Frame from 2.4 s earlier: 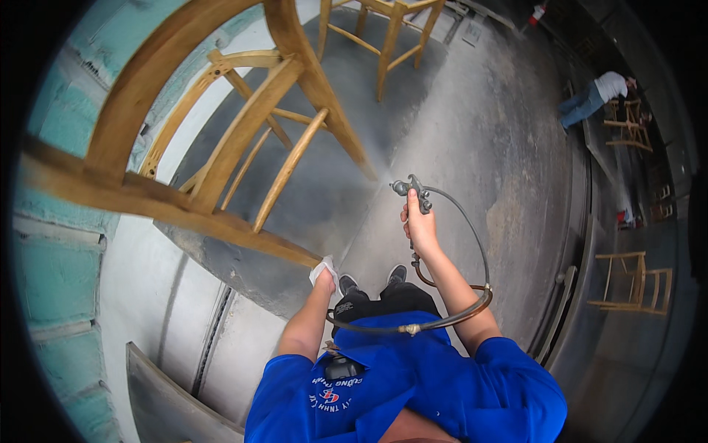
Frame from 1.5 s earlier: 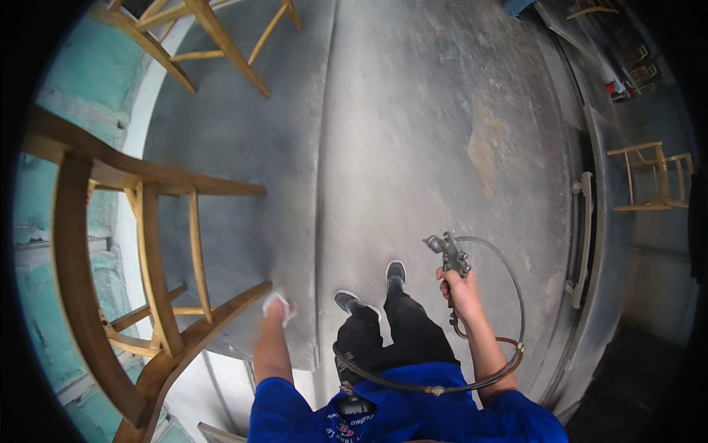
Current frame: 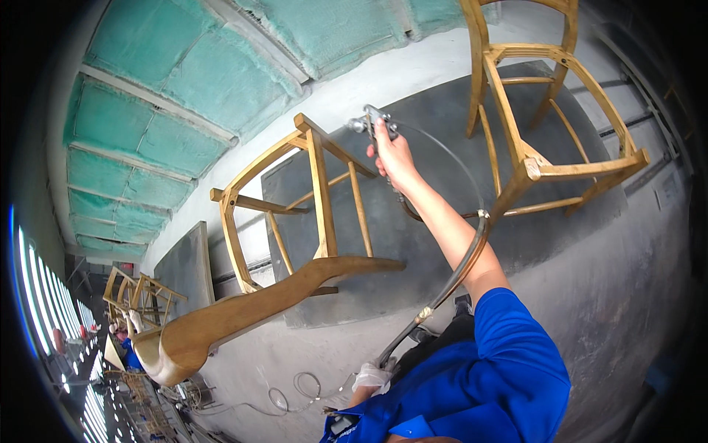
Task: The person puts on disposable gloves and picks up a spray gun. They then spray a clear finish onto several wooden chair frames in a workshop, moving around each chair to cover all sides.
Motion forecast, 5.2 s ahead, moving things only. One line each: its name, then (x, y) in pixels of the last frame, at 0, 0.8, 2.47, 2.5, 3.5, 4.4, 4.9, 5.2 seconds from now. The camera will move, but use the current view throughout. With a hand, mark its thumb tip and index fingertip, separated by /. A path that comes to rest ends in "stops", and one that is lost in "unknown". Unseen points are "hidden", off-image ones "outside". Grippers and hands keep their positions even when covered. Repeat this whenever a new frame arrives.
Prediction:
metal spray gun: (375, 123) (416, 170) (505, 270) (508, 271) (416, 170) (406, 185) (453, 323) (339, 398)
dark spray hose with brass coupling: (425, 315) (438, 298) (541, 382) (542, 384) (549, 291) (530, 280) (539, 399) (479, 434)
left hand: (393, 363)/(389, 364) (395, 373)/(395, 373) (430, 377)/(426, 376) (430, 376)/(427, 375) (425, 373)/(424, 378) (425, 388)/(428, 397) (410, 411)/(409, 412) (369, 439)/(374, 434)
right hand: (377, 120)/(370, 145) (412, 170)/(414, 178) (522, 264)/(496, 286) (527, 265)/(498, 287) (412, 183)/(421, 177) (405, 197)/(417, 184) (450, 334)/(453, 337) (334, 406)/(337, 401)

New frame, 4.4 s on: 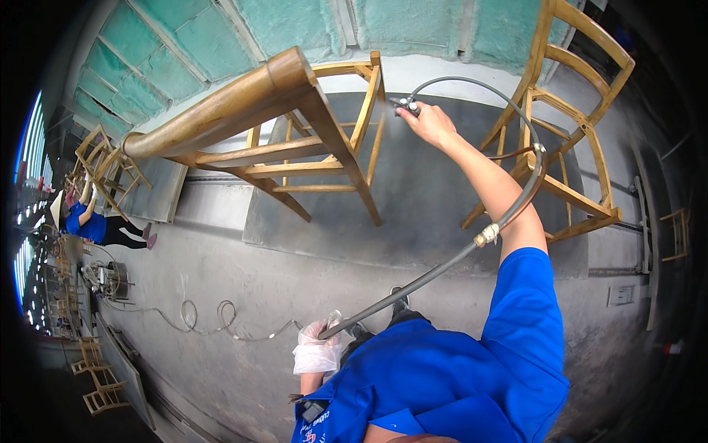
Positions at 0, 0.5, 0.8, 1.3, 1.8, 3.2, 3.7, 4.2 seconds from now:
metal spray gun: (405, 106) (400, 225) (249, 214) (327, 215) (305, 245) (71, 181) (297, 71) (341, 215)
dark spray hose with brass coupling: (488, 235) (464, 380) (381, 397) (363, 344) (337, 310) (139, 434) (230, 439) (301, 382)
left hand: (335, 321)/(334, 334) (308, 343)/(307, 346) (251, 362)/(258, 360) (237, 345)/(243, 349) (213, 309)/(212, 318) (202, 295)/(209, 298) (216, 291)/(223, 293) (212, 278)/(216, 282)
right hand: (400, 112)/(414, 114) (393, 238)/(393, 249) (237, 231)/(241, 240) (318, 219)/(318, 230) (301, 250)/(313, 248) (81, 191)/(102, 237) (267, 125)/(369, 141) (341, 231)/(350, 229)

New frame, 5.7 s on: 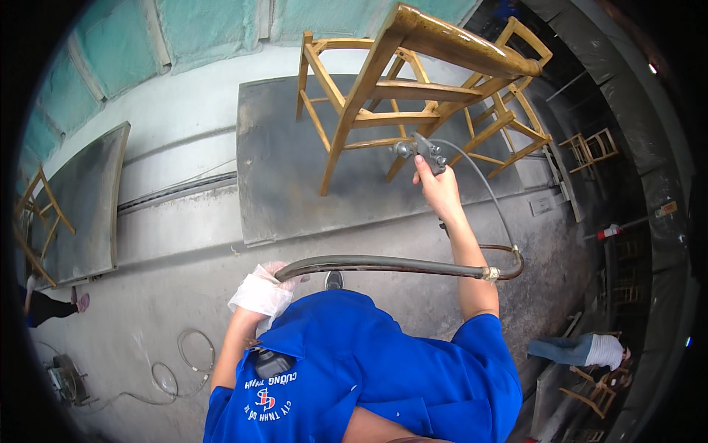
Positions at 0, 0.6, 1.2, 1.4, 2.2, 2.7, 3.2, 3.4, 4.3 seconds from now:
metal spray gun: (424, 153) (534, 124) (506, 169) (541, 172) (455, 215) (474, 246) (463, 203) (472, 182) (441, 170)
wooden chair frame: (376, 105) (376, 105) (376, 105) (376, 105) (376, 105) (395, 138) (345, 103) (337, 95) (341, 102)
dark spray hose with brass coupling: (490, 274) (492, 302) (460, 349) (415, 348) (379, 304) (344, 299) (350, 264) (363, 251) (358, 277)
left hand: (297, 280)/(303, 276) (294, 279)/(300, 279) (283, 276)/(289, 277) (266, 271)/(269, 267) (251, 120)/(239, 129) (319, 49)/(318, 54) (220, 87)/(220, 83) (217, 117)/(213, 111) (285, 246)/(284, 266)
right hand: (417, 156)/(420, 180) (526, 126)/(521, 142) (498, 176)/(480, 198) (531, 176)/(505, 185) (456, 214)/(444, 224) (475, 244)/(455, 256) (469, 200)/(450, 206) (482, 185)/(460, 184) (439, 169)/(424, 176)

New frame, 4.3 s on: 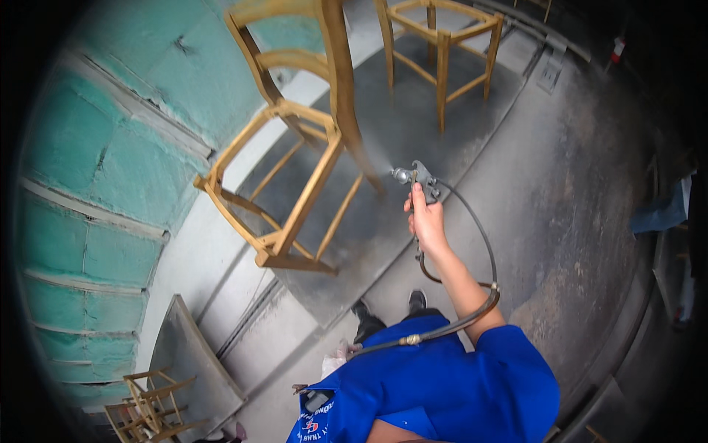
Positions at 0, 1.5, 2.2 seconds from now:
metal spray gun: (420, 182) (352, 283) (353, 287)
dark spray hose with brass coupling: (412, 340) (417, 400) (419, 398)
left hand: (343, 342)/(356, 351) (302, 368)/(324, 379) (308, 378)/(327, 389)
right hand: (417, 185)/(410, 201) (348, 291)/(347, 306) (346, 295)/(355, 306)

